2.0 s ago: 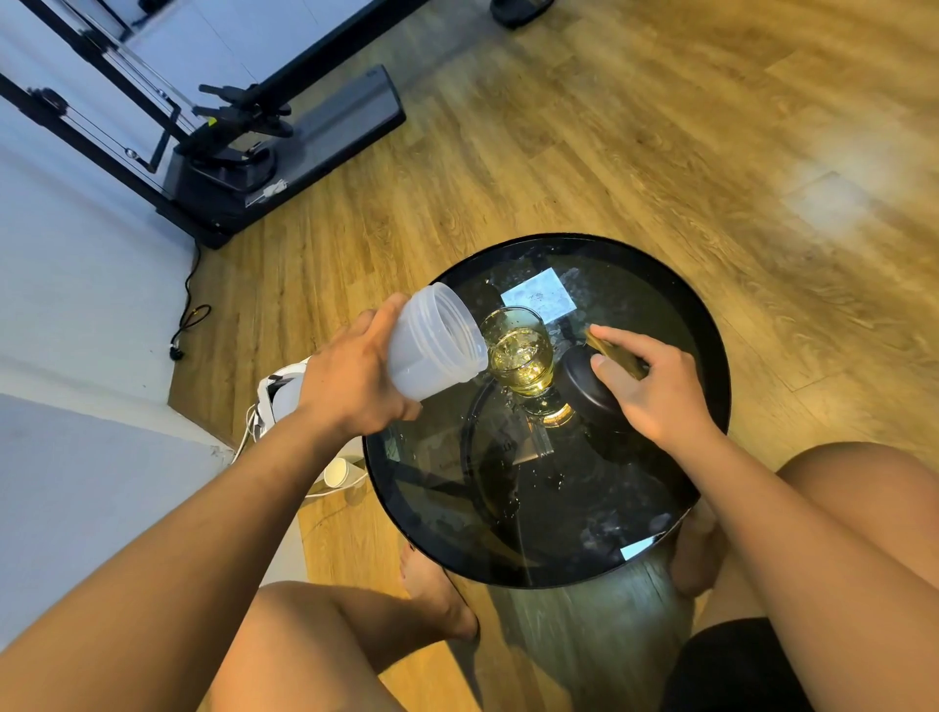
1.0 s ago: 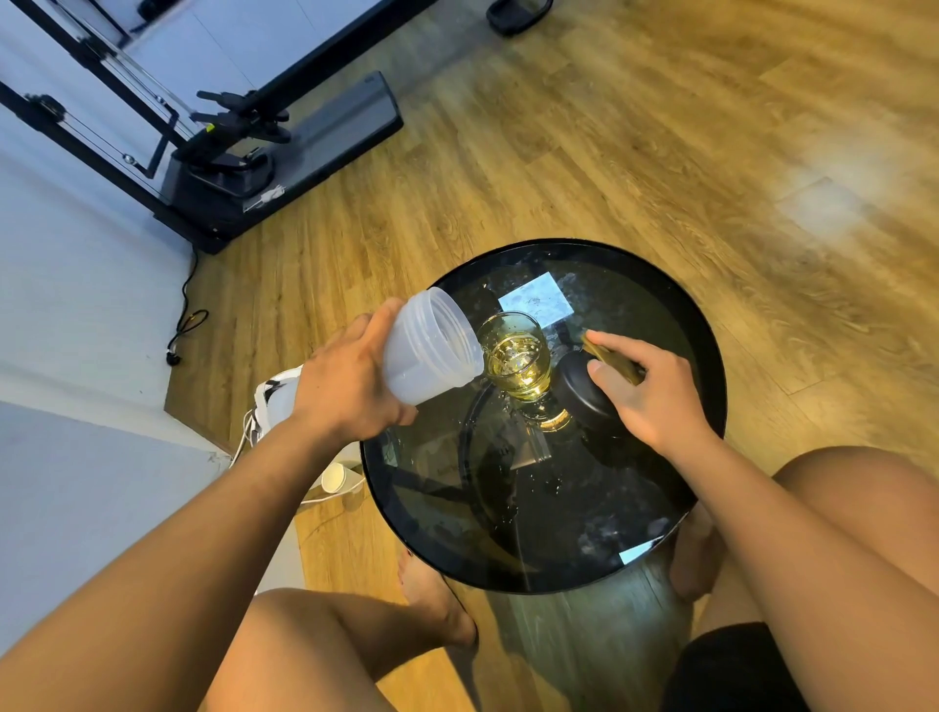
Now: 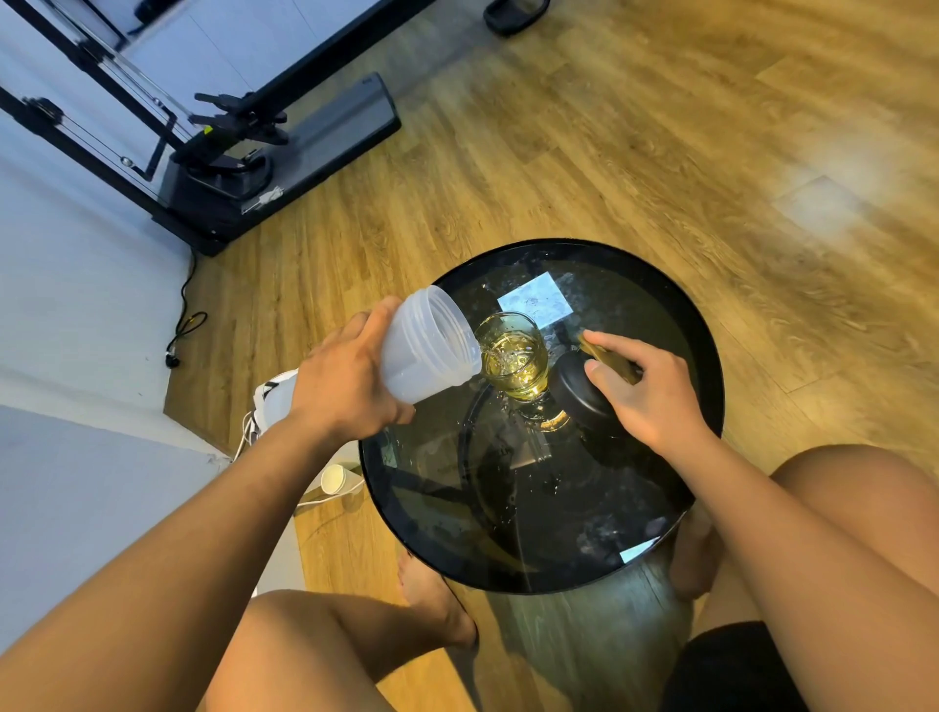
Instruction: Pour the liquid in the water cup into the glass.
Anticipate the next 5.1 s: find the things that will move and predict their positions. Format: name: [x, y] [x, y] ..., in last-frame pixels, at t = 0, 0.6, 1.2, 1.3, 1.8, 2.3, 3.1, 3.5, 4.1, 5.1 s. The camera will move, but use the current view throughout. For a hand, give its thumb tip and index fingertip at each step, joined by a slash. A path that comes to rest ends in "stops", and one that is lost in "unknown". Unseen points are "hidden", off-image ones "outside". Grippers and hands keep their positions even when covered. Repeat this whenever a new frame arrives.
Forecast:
translucent plastic shaker cup: [377, 367] [375, 366] [373, 363] [372, 363] [375, 363] [375, 364] [375, 362] [372, 360] [373, 358] [369, 350]

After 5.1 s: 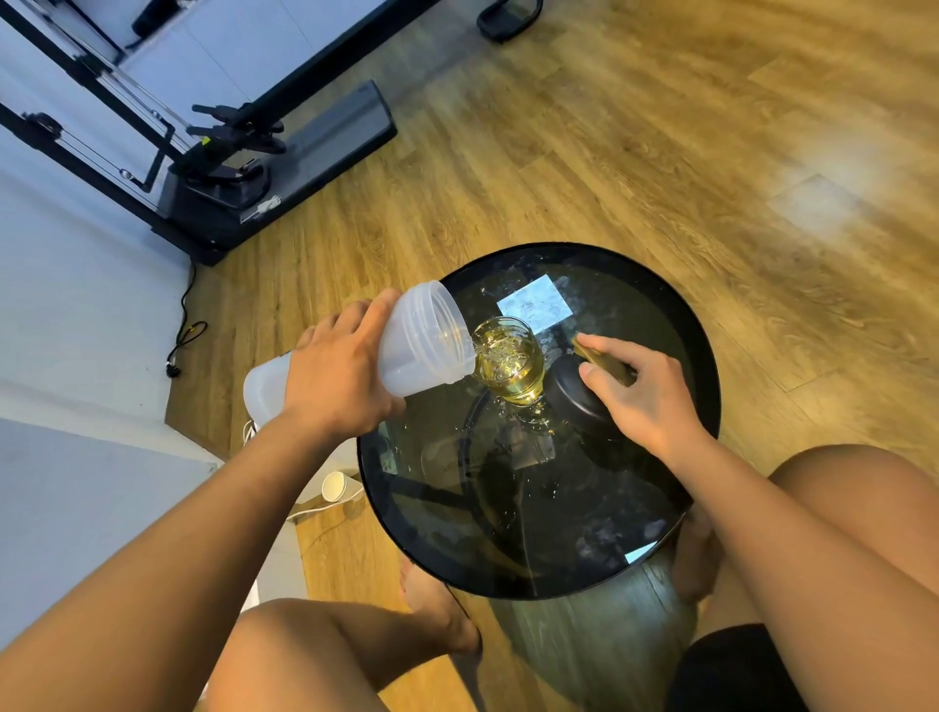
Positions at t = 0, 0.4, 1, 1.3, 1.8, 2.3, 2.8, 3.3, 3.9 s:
translucent plastic shaker cup: [364, 358] [356, 347] [342, 311] [339, 295] [337, 282] [338, 275] [356, 343] [363, 355] [375, 365]
left hand: [403, 405]/[391, 294] [399, 390]/[394, 288] [388, 355]/[405, 261] [379, 342]/[407, 253] [377, 328]/[409, 238] [383, 316]/[412, 233] [405, 380]/[393, 276] [403, 391]/[387, 286] [420, 402]/[396, 293]

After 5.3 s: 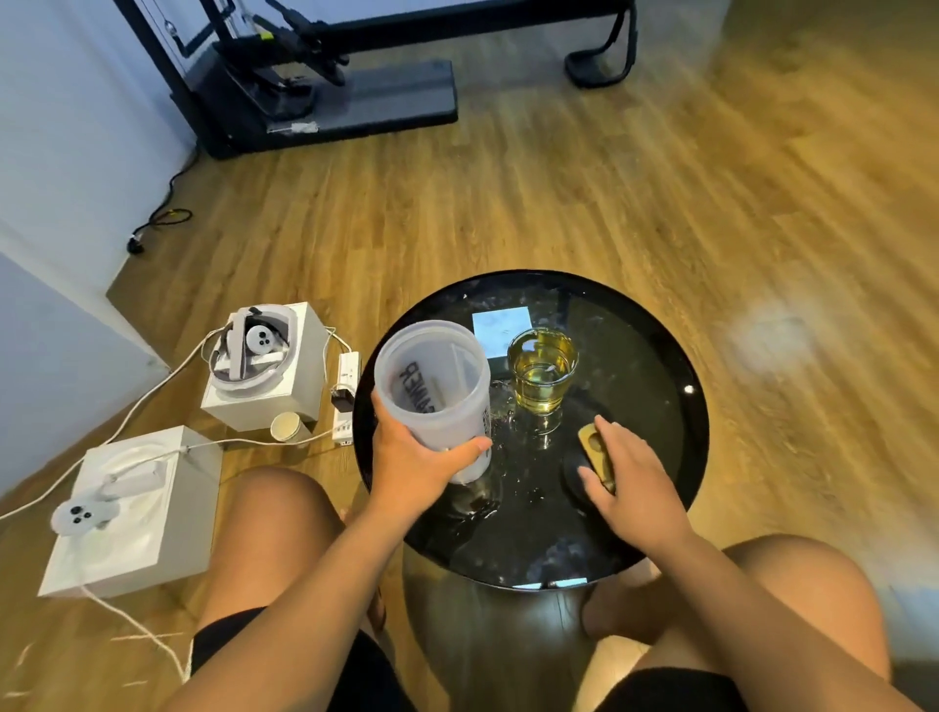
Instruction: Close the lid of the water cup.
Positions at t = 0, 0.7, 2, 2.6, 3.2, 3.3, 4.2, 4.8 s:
translucent plastic shaker cup: [442, 407] [439, 415] [439, 409] [440, 409] [428, 434] [428, 436] [426, 439] [420, 441]
black shaker lid with gold flip cap: [599, 465] [600, 468] [600, 468] [615, 399] [409, 368] [405, 370] stops
left hand: [490, 443]/[407, 373] [483, 441]/[396, 347] [473, 443]/[408, 363] [474, 441]/[409, 365] [478, 443]/[413, 365] [481, 444]/[415, 365] [474, 431]/[413, 355] [474, 439]/[409, 358]
right hand: [580, 469]/[597, 419] [578, 473]/[602, 413] [547, 441]/[604, 385] [556, 422]/[617, 352] [377, 419]/[380, 301] [376, 429]/[374, 308] [398, 435]/[366, 341] [399, 443]/[370, 346]

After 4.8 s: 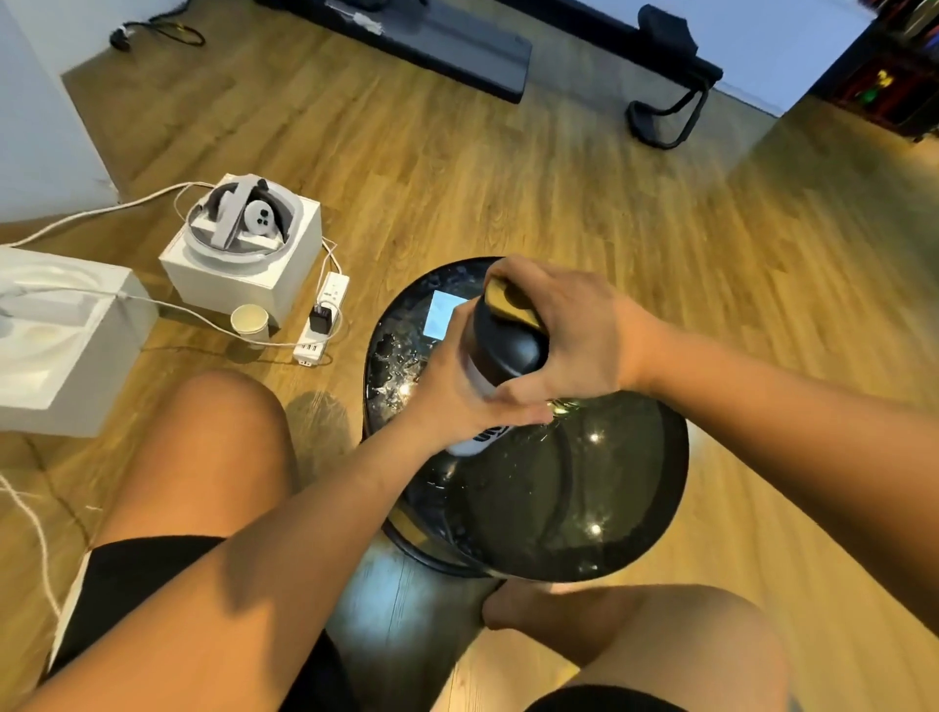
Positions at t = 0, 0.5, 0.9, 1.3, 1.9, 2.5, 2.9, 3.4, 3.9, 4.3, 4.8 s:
black shaker lid with gold flip cap: [511, 329] [516, 334] [526, 338] [530, 338] [519, 333] [523, 341] [522, 341] [517, 341] stops
left hand: [544, 416]/[504, 312] [548, 391]/[503, 330] [550, 411]/[507, 314] [551, 415]/[498, 323] [546, 406]/[496, 327] [550, 412]/[500, 322] [548, 413]/[512, 314] [534, 416]/[504, 323] [529, 415]/[488, 342] [526, 415]/[490, 341] [520, 414]/[512, 339]
right hand: [496, 392]/[491, 284] [466, 291]/[527, 258] [536, 283]/[578, 322] [555, 299]/[620, 361] [473, 302]/[516, 264] [488, 289]/[537, 281] [497, 291]/[482, 286] [487, 298]/[494, 273] [480, 311]/[477, 289] [470, 318]/[477, 285] [465, 333]/[466, 289]

